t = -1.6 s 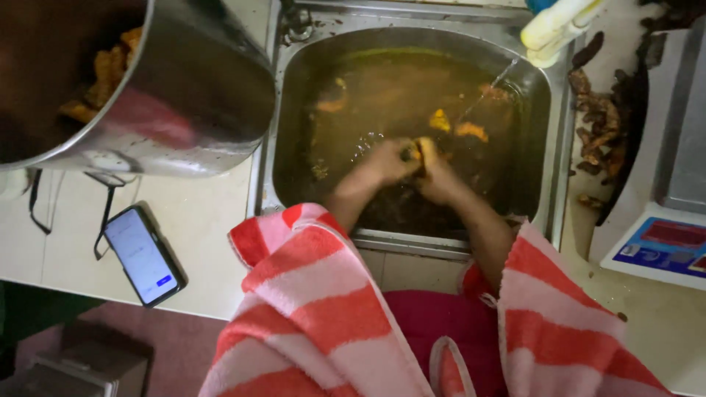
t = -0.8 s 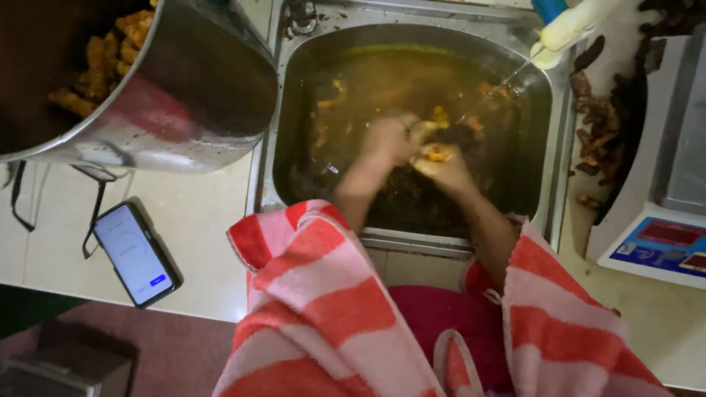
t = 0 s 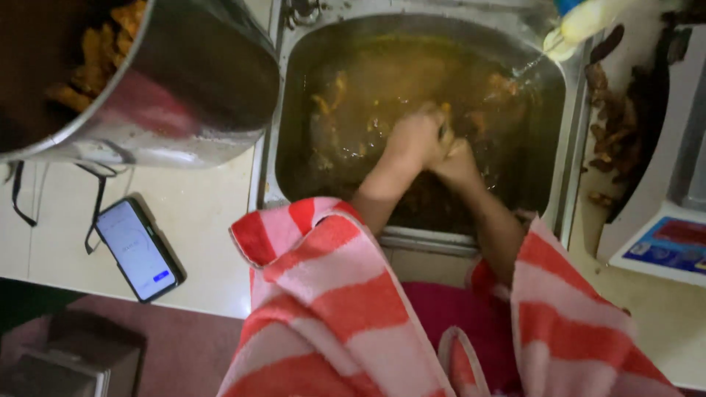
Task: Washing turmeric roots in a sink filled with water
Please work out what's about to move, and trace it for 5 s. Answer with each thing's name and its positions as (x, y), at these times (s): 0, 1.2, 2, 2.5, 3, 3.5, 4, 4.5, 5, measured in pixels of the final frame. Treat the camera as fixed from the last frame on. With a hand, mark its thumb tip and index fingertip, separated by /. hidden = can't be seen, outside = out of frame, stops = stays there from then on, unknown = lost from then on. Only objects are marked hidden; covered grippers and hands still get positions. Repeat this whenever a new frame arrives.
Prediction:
steel wool scrubber: (441, 131) hidden hidden hidden hidden (425, 129) (447, 125) (438, 122) (429, 120)
orange turmeric root: hidden (428, 157) (435, 154) (439, 153) (436, 147) (446, 149) (448, 156) (455, 161) (454, 152)
left hand: (447, 132)/(444, 125) (434, 132)/(426, 120) (440, 137)/(439, 117) (426, 139)/(422, 133) (400, 122)/(385, 105) (436, 105)/(425, 107) (453, 120)/(444, 111) (437, 123)/(423, 121) (442, 128)/(436, 112)
right hand: (422, 161)/(436, 160) (410, 161)/(409, 150) (410, 163)/(418, 142) (425, 160)/(439, 148) (431, 152)/(442, 145) (455, 125)/(441, 146) (449, 130)/(443, 154) (452, 143)/(441, 164) (459, 117)/(444, 138)

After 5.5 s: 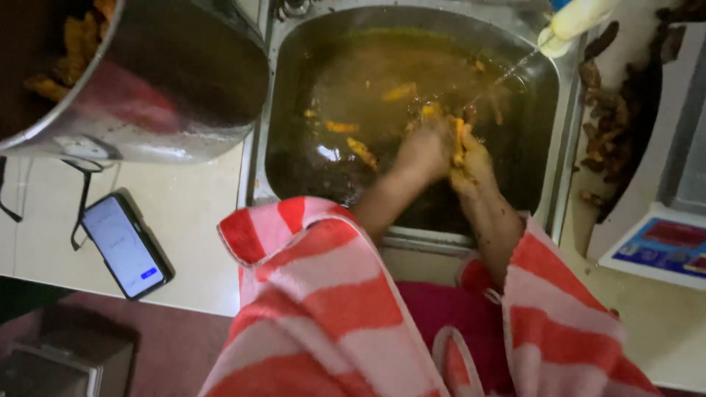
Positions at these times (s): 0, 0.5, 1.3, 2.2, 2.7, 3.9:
steel wool scrubber: (425, 143) (429, 166) (460, 163) (419, 144) hidden hidden
left hand: (447, 142)/(443, 125) (440, 164)/(439, 153) (466, 149)/(457, 136) (438, 150)/(427, 137) (472, 141)/(461, 139) (470, 161)/(458, 152)
right hand: (462, 119)/(450, 132) (458, 120)/(437, 115) (455, 121)/(442, 126) (463, 119)/(453, 110) (456, 122)/(444, 117) (474, 114)/(451, 113)

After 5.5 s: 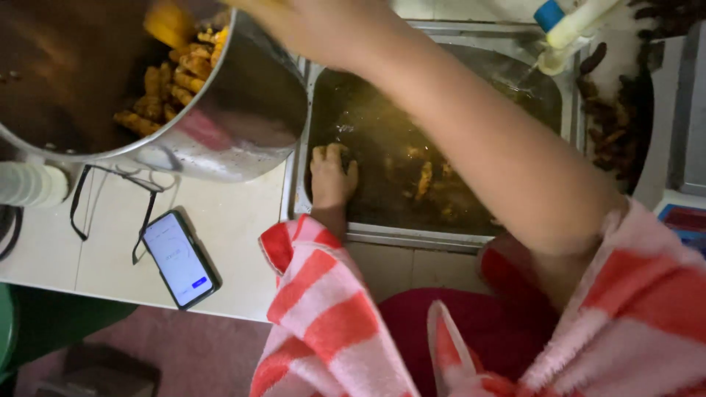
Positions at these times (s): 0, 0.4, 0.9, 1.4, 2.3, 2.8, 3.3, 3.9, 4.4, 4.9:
steel wool scrubber: (341, 158) (374, 142) (425, 117) (457, 150) (464, 165) (468, 168) (472, 171) (457, 161) (463, 167) (474, 160)
knobby orange turmeric root: hidden hidden (451, 157) (470, 161) (469, 156) (489, 150) (483, 151) (477, 153) (476, 144) (484, 136)
left hand: (354, 162)/(343, 149) (376, 188)/(373, 172) (436, 121)/(431, 110) (458, 154)/(447, 129) (467, 170)/(461, 153) (423, 158)/(414, 143) (465, 173)/(479, 159) (458, 164)/(467, 156) (468, 173)/(470, 155) (473, 164)/(472, 148)

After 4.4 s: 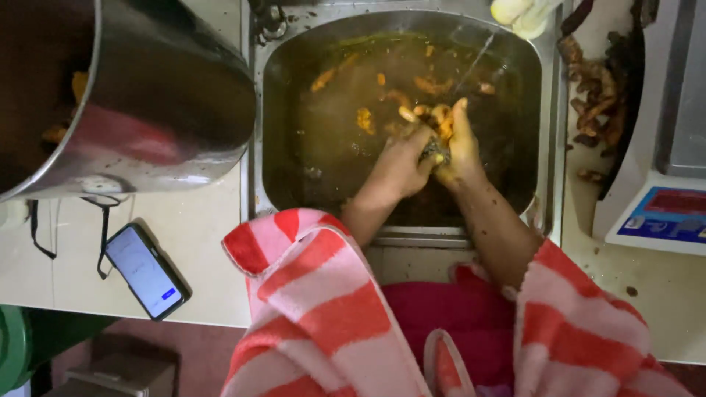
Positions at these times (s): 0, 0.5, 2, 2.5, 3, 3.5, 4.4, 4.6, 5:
steel wool scrubber: (435, 150) (447, 142) hidden (379, 130) (413, 133) (423, 150) (364, 130) (413, 132) (451, 154)
knobby orange turmeric root: (446, 126) (452, 118) hidden (433, 134) (432, 129) (432, 135) (432, 146) (437, 145) (447, 144)
left hand: (441, 156)/(442, 137) (445, 146)/(444, 128) (454, 133)/(440, 124) (387, 137)/(383, 118) (410, 146)/(414, 123) (421, 153)/(417, 132) (373, 140)/(361, 115) (419, 139)/(412, 123) (456, 150)/(450, 134)
right hand: (466, 98)/(439, 119) (482, 91)/(450, 118) (458, 112)/(438, 118) (466, 105)/(438, 108) (448, 112)/(427, 117) (418, 119)/(403, 120) (438, 115)/(413, 121) (439, 113)/(418, 121) (445, 116)/(434, 118)

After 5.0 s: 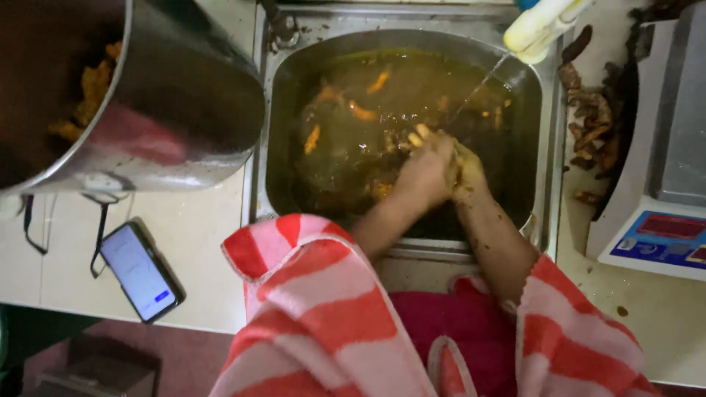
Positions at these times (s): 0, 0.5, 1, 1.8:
knobby orange turmeric root: (447, 157) (459, 156) stops
left hand: (456, 164)/(451, 148) (458, 184)/(459, 157) (431, 170)/(436, 158) (372, 143)/(382, 133)
right hand: (446, 131)/(435, 132) (454, 134)/(444, 133) (455, 129)/(448, 117) (468, 116)/(459, 103)

